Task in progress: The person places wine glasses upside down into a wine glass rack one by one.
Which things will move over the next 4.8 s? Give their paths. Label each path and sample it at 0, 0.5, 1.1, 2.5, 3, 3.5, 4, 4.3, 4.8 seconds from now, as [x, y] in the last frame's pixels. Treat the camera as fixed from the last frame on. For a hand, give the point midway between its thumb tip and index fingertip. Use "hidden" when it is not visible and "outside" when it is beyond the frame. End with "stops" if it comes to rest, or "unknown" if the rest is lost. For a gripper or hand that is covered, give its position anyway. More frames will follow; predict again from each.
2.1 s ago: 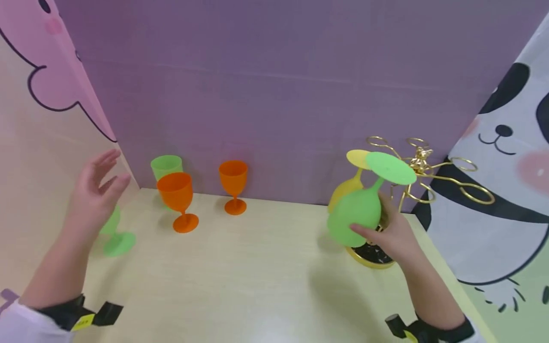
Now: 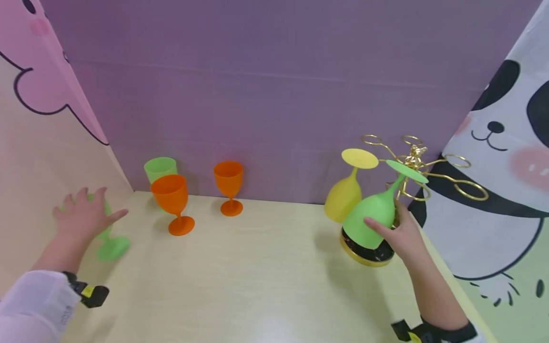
green plastic wine glass: [377, 213] [378, 214] [383, 215] [392, 223] stops
left hand: [120, 198] [117, 201] [112, 206] stops
right hand: [380, 205] [383, 207] [388, 210] [393, 219] [393, 222] [394, 224] [417, 220] [446, 218] [474, 178]

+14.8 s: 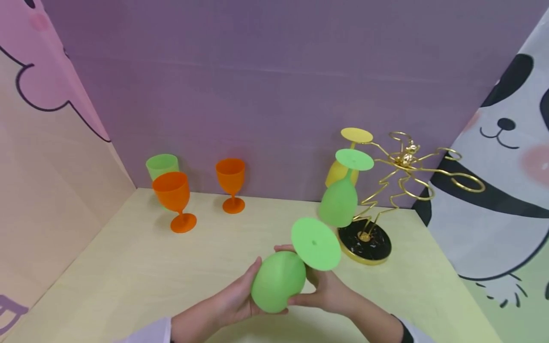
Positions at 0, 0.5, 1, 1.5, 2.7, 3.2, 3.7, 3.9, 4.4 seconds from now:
green plastic wine glass: [287, 273] [287, 275] [288, 275] [296, 262] [355, 211] [371, 209] [375, 212] stops
left hand: [274, 259] [274, 261] [277, 261] [268, 245] [159, 155] [184, 172] [193, 183] [190, 186] [191, 189]
right hand: [287, 273] [287, 274] [288, 273] [296, 261] [357, 208] [374, 204] [379, 206] [378, 207] [383, 206]

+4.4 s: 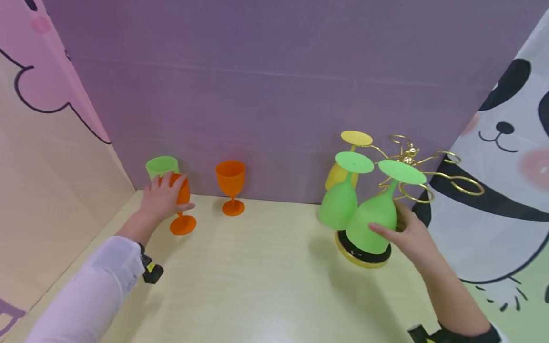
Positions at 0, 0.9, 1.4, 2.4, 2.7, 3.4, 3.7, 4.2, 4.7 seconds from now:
green plastic wine glass: [377, 215] [384, 214] [390, 218] stops
right hand: [383, 208] [389, 207] [396, 212] [397, 219] [400, 218] [456, 210] [478, 189] [457, 137] [417, 133]

